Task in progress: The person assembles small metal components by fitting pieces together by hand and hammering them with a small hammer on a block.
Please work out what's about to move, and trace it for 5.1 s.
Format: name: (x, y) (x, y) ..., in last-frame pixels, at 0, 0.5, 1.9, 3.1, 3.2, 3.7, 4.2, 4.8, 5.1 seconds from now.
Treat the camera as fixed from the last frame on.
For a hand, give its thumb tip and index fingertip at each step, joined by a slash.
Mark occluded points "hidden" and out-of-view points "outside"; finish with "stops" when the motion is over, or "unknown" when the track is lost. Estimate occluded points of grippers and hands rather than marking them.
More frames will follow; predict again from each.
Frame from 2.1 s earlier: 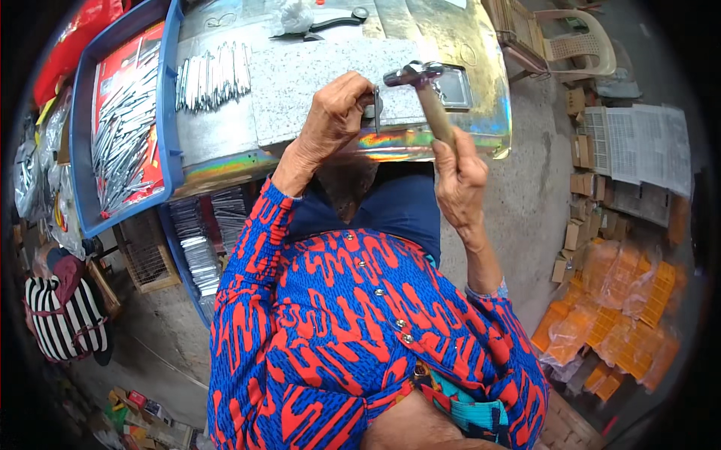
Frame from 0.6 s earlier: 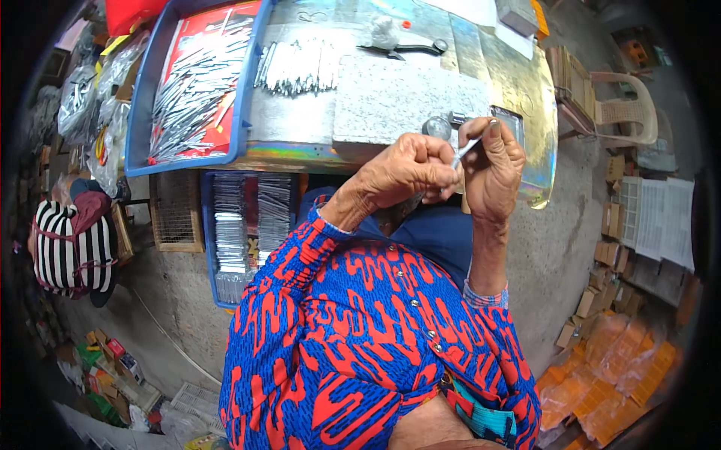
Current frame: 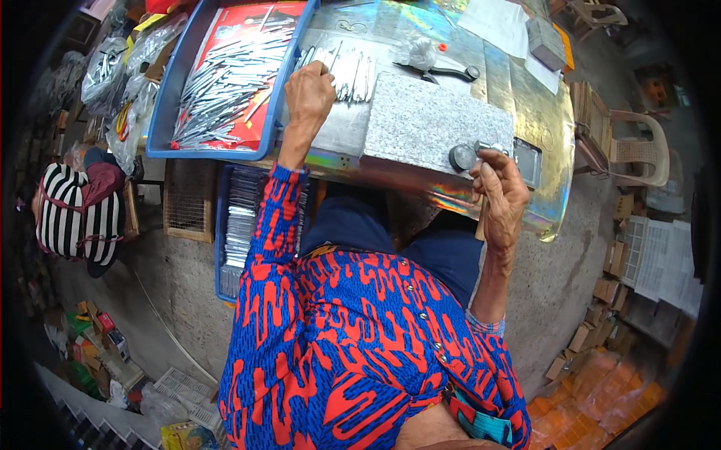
thin silver metal rod: (335, 58) (311, 57) hidden hidden hidden hidden hidden hidden hidden
thin silver metal rod: hidden hidden (235, 73) (458, 159) (464, 159) (478, 152) (477, 140) (477, 149) (475, 148)
left hand: (331, 75)/(326, 74) (320, 79)/(318, 73) (238, 75)/(231, 77) (459, 158)/(460, 155) (465, 160)/(465, 157) (482, 155)/(480, 148) (473, 134)/(474, 136) (470, 143)/(476, 146) (469, 144)/(476, 147)
right hand: (488, 167)/(483, 155) (492, 178)/(487, 167) (519, 159)/(520, 160) (525, 164)/(524, 165) (525, 166)/(523, 167) (525, 166)/(521, 168) (514, 162)/(511, 162) (507, 164)/(503, 163) (507, 165)/(503, 166)

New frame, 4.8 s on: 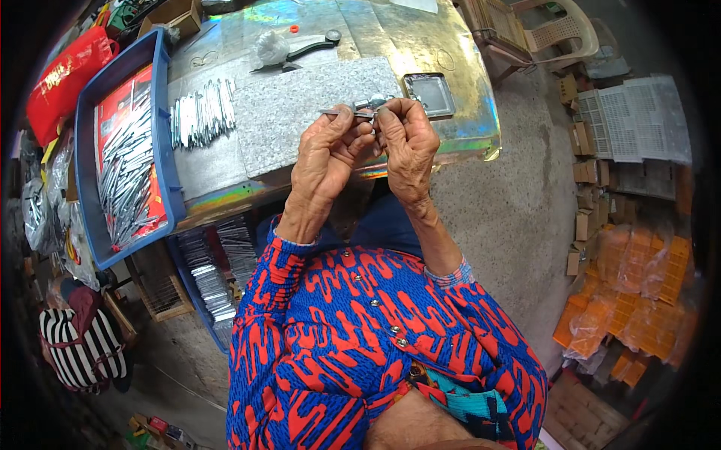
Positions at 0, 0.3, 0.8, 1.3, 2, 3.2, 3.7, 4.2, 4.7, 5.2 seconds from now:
thin silver metal rod: (347, 114) (345, 114) (329, 118) (326, 124) (325, 125) (316, 134) (310, 131) (315, 106) (322, 100) (357, 112)
left hand: (338, 112)/(348, 111) (339, 113)/(349, 111) (336, 117)/(329, 111) (333, 124)/(330, 118) (325, 124)/(329, 120) (326, 133)/(317, 128) (332, 131)/(328, 125) (329, 111)/(331, 111) (331, 108)/(331, 110) (341, 117)/(344, 115)
right hand: (383, 111)/(381, 113) (383, 113)/(381, 116) (376, 116)/(379, 120) (371, 116)/(371, 122) (366, 120)/(365, 124) (355, 126)/(358, 129) (354, 134)/(355, 138) (372, 134)/(368, 129) (381, 138)/(377, 133) (379, 116)/(372, 112)

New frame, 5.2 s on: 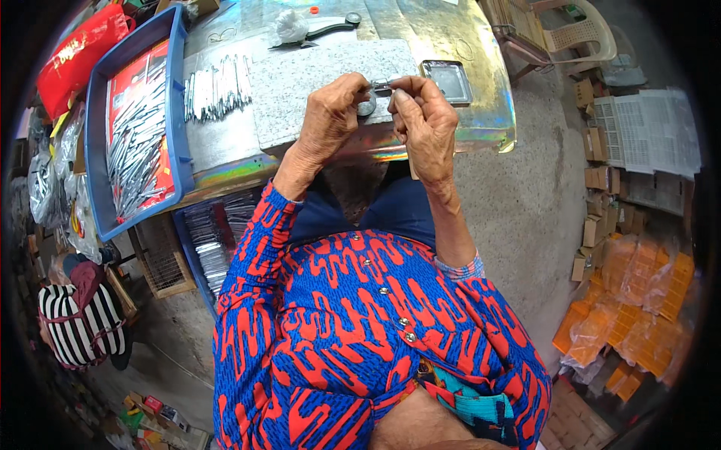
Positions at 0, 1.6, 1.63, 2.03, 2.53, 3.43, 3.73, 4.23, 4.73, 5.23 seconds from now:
small hammer with wooden handle: (403, 121) (420, 104) (422, 101) (425, 109) (410, 110) hidden hidden hidden (406, 115) (406, 115)
thin silver metal rod: (377, 89) (378, 109) (377, 110) (377, 106) (373, 97) (355, 85) (363, 95) (354, 104) (191, 78) hidden
left hand: (360, 94)/(364, 91) (366, 93)/(367, 90) (365, 94)/(367, 90) (363, 96)/(365, 93) (363, 90)/(363, 87) (361, 95)/(361, 101) (363, 110)/(375, 106) (357, 129)/(358, 135) (203, 85)/(200, 85) (198, 95)/(192, 90)
right hand: (400, 93)/(393, 90) (422, 132)/(419, 138) (424, 131)/(424, 133) (437, 138)/(444, 129) (417, 124)/(409, 137) (357, 80)/(349, 75) (383, 76)/(362, 86) (359, 62)/(344, 90) (378, 87)/(366, 87) (393, 95)/(383, 93)

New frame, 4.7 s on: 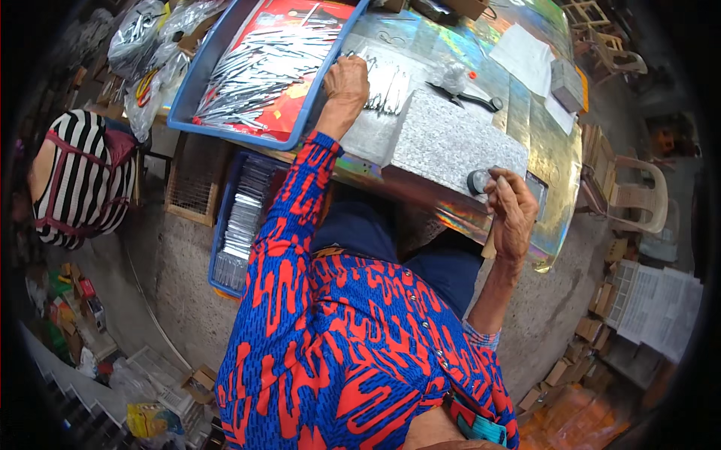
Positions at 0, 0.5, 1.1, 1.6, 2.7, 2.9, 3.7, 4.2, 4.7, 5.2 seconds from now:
thin silver metal rod: hidden hidden hidden hidden (366, 94) (395, 126) (467, 157) (465, 148) (466, 155) (461, 147)
left hand: (357, 70)/(354, 68) (350, 76)/(348, 68) (256, 95)/(259, 91) (276, 84)/(273, 82) (332, 93)/(333, 92) (379, 134)/(380, 124) (474, 168)/(475, 167) (470, 152)/(470, 151) (467, 155)/(469, 155) (473, 163)/(472, 160)
right hand: (504, 180)/(493, 173) (507, 191)/(500, 183) (499, 192)/(492, 185) (513, 203)/(507, 196) (527, 200)/(527, 200) (526, 199)/(528, 200) (545, 193)/(544, 193) (495, 175)/(492, 165) (493, 179)/(492, 168) (487, 184)/(488, 170)

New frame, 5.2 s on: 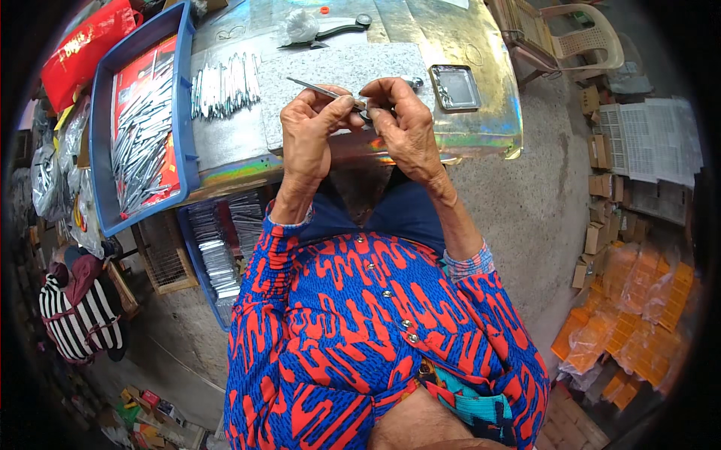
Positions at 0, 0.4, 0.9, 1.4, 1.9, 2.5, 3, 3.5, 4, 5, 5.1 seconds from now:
small hammer with wooden handle: (412, 115) (412, 115) (412, 115) (412, 115) (412, 115) (412, 115) (424, 115) (443, 110) (418, 118) hidden hidden
thin silver metal rod: (324, 92) (328, 98) (343, 73) (361, 77) (384, 92) (389, 111) (387, 111) (386, 113) (379, 100) (381, 105) (383, 109)
left hand: (346, 100)/(346, 96) (351, 104)/(351, 100) (356, 84)/(358, 84) (363, 91)/(364, 87) (374, 100)/(378, 95) (375, 103)/(375, 99) (375, 99)/(375, 97) (376, 102)/(375, 99) (372, 92)/(373, 89) (376, 129)/(380, 131) (376, 135)/(376, 138)
right hand: (377, 110)/(369, 95) (375, 115)/(371, 100) (400, 108)/(404, 94) (412, 111)/(414, 100) (395, 73)/(382, 85) (405, 127)/(411, 113) (431, 137)/(422, 146) (445, 147)/(453, 141) (429, 134)/(415, 147) (407, 71)/(386, 83) (402, 66)/(380, 85)

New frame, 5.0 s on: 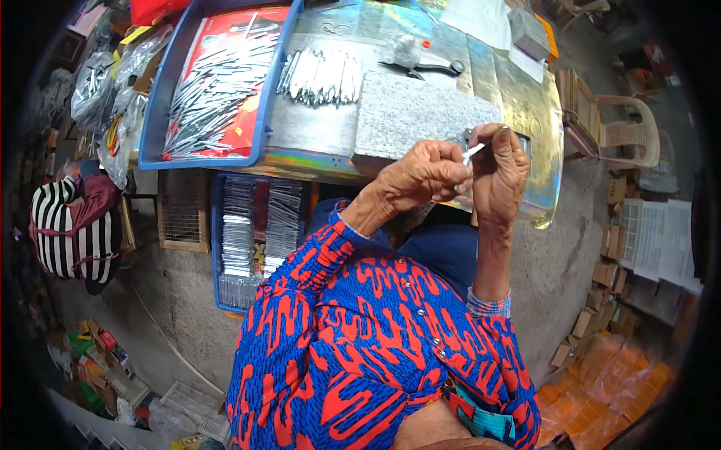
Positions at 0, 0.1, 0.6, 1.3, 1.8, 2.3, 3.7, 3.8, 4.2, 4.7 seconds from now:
thin silver metal rod: (473, 151) (473, 154) (308, 48) hidden hidden hidden hidden hidden hidden hidden
thin silver metal rod: hidden hidden hidden hidden hidden hidden (421, 126) (427, 136) (440, 139) (442, 149)
left hand: (464, 169)/(463, 171) (462, 173)/(459, 175) (307, 74)/(302, 66) (270, 75)/(271, 65) (233, 101)/(235, 97) (218, 99)/(217, 98) (415, 159)/(423, 145) (424, 166)/(430, 151) (442, 172)/(440, 164) (454, 171)/(450, 169)
right hand: (502, 132)/(482, 134) (499, 126)/(476, 134) (474, 141)/(464, 132) (481, 149)/(476, 139) (481, 154)/(477, 144) (533, 162)/(529, 155) (503, 154)/(506, 153) (502, 154)/(504, 154) (505, 152)/(509, 154) (514, 152)/(515, 150)

